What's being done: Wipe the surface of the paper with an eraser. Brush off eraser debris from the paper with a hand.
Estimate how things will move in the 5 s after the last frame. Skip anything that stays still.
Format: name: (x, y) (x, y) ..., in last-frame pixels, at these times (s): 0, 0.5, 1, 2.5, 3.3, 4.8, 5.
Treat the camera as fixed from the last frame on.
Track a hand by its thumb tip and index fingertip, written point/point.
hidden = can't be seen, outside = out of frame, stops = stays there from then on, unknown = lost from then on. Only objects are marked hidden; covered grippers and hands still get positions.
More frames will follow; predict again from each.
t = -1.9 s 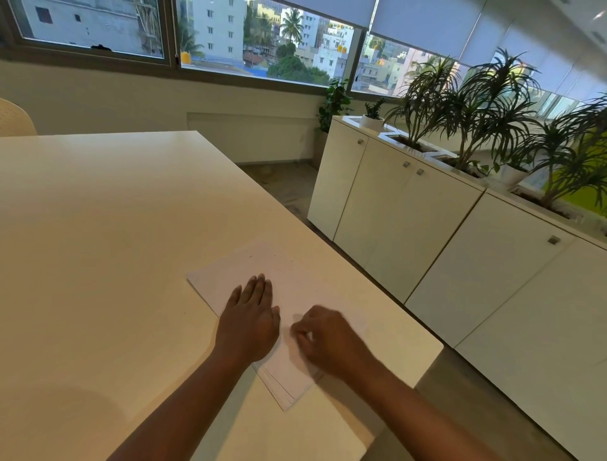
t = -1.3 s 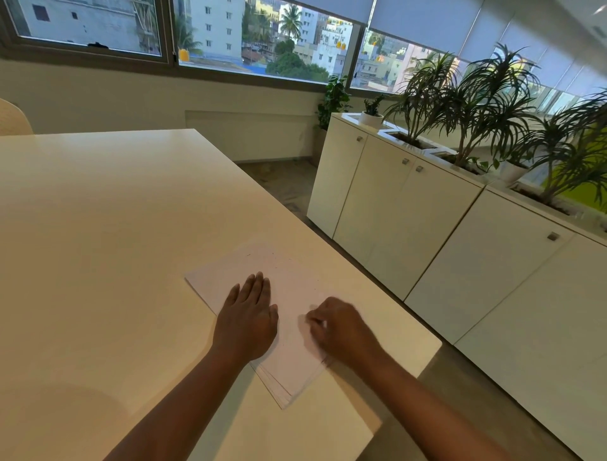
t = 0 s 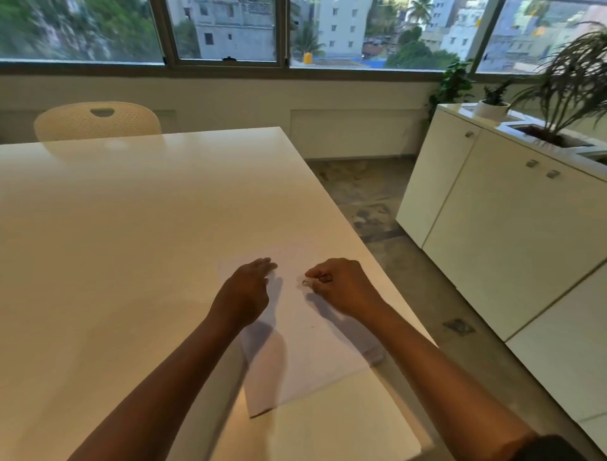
small eraser: (305, 282) (301, 290) (327, 226) (317, 226) stops
left hand: (260, 278)/(274, 262) (261, 284)/(267, 264) (245, 278)/(249, 258) (245, 285)/(237, 261) (243, 284)/(236, 260) (258, 274)/(253, 250) (257, 276)/(251, 253)
right hand: (310, 280)/(306, 275) (311, 287)/(299, 287) (329, 227)/(330, 228) (295, 341)/(305, 299) (322, 318)/(341, 283) (251, 263)/(255, 247) (253, 270)/(261, 251)

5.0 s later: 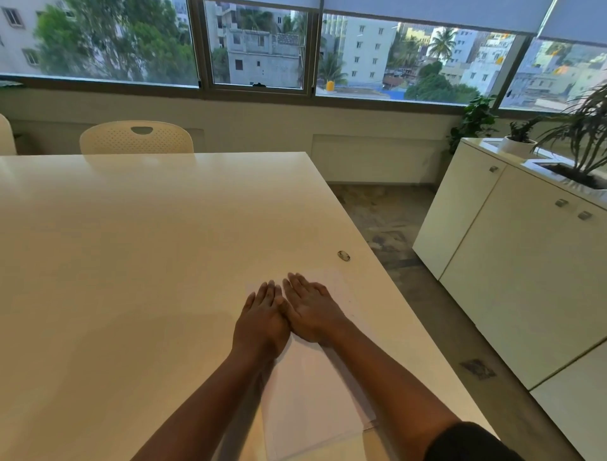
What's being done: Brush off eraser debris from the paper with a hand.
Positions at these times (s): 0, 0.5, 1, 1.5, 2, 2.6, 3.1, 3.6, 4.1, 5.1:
left hand: (283, 305)/(277, 280) (284, 303)/(276, 280) (284, 303)/(275, 280) (284, 303)/(275, 280) (283, 303)/(276, 281) (283, 304)/(276, 281) (284, 303)/(276, 281) (283, 304)/(276, 281) (262, 313)/(250, 310) (306, 303)/(300, 281)
right hand: (280, 298)/(287, 278) (293, 296)/(304, 273) (332, 296)/(353, 274) (334, 318)/(347, 289) (308, 372)/(315, 328) (308, 361)/(315, 321) (338, 313)/(357, 286) (336, 302)/(353, 279) (352, 306)/(355, 301) (351, 320)/(363, 292)

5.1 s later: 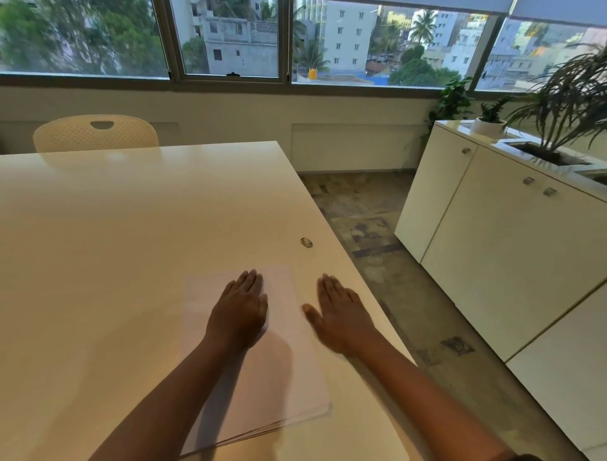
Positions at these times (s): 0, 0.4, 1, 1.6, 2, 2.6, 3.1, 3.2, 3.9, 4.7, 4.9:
left hand: (261, 291)/(258, 270) (262, 291)/(257, 268) (261, 290)/(257, 268) (261, 290)/(256, 267) (261, 289)/(256, 266) (260, 290)/(257, 268) (260, 291)/(258, 269) (260, 291)/(258, 269) (262, 291)/(258, 272) (292, 298)/(294, 275) (315, 302)/(315, 279)
right hand: (307, 305)/(321, 277) (276, 269)/(298, 250) (308, 295)/(337, 271) (315, 303)/(339, 280) (315, 349)/(321, 308) (322, 369)/(316, 329) (327, 296)/(325, 278) (303, 307)/(306, 284) (311, 319)/(312, 286) (338, 302)/(328, 289) (367, 297)/(354, 286)

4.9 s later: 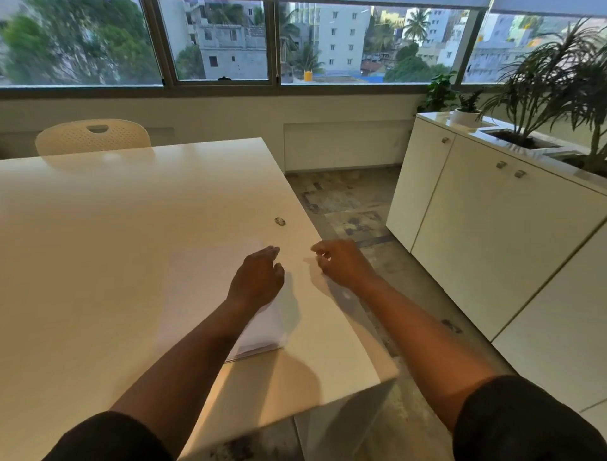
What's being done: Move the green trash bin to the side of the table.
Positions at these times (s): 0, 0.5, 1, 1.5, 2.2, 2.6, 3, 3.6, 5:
green trash bin: hidden (363, 383) (363, 383) (363, 383) (362, 384) (362, 383) (380, 347) (422, 283) (384, 269)
left hand: (276, 262)/(277, 245) (363, 253)/(355, 242) (383, 271)/(376, 261) (375, 309)/(371, 306) (346, 387)/(343, 384) (346, 391)/(342, 390) (357, 356)/(353, 353) (387, 288)/(383, 286) (380, 238)/(354, 231)
right hand: (322, 257)/(312, 249) (397, 251)/(385, 250) (414, 273)/(401, 269) (406, 308)/(402, 311) (377, 381)/(375, 374) (379, 383)/(376, 378) (400, 346)/(396, 342) (446, 284)/(437, 262) (406, 260)/(407, 239)

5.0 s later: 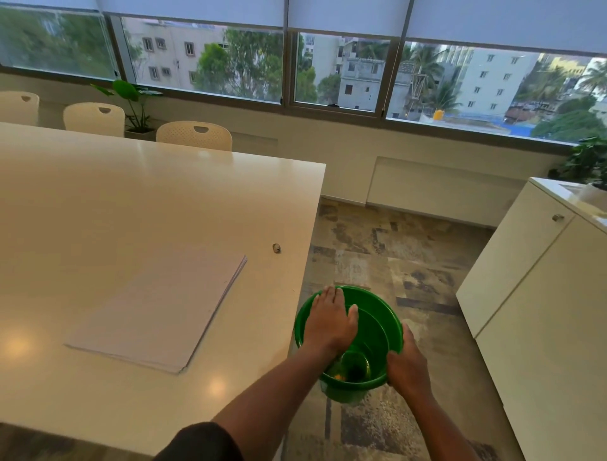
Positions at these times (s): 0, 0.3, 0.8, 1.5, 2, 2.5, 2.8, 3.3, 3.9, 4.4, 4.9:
green trash bin: (351, 342) (349, 340) (350, 342) (357, 345) (352, 347) (354, 349) (355, 354) (387, 368) (364, 418) (338, 460) outside
left hand: (354, 304)/(336, 285) (299, 287)/(274, 267) (364, 315)/(339, 290) (346, 316)/(325, 294) (333, 330)/(353, 308) (304, 311)/(268, 292) (365, 335)/(355, 310) (336, 367)/(337, 369) (333, 412)/(330, 405) (307, 457)/(309, 457) outside/(308, 458)
right hand: (384, 344)/(400, 320) (389, 345)/(400, 318) (390, 345)/(395, 322) (393, 353)/(401, 324) (394, 359)/(403, 327) (395, 359)/(408, 329) (397, 361)/(407, 333) (426, 377)/(430, 351) (397, 423)/(395, 416) outside outside/(358, 460)

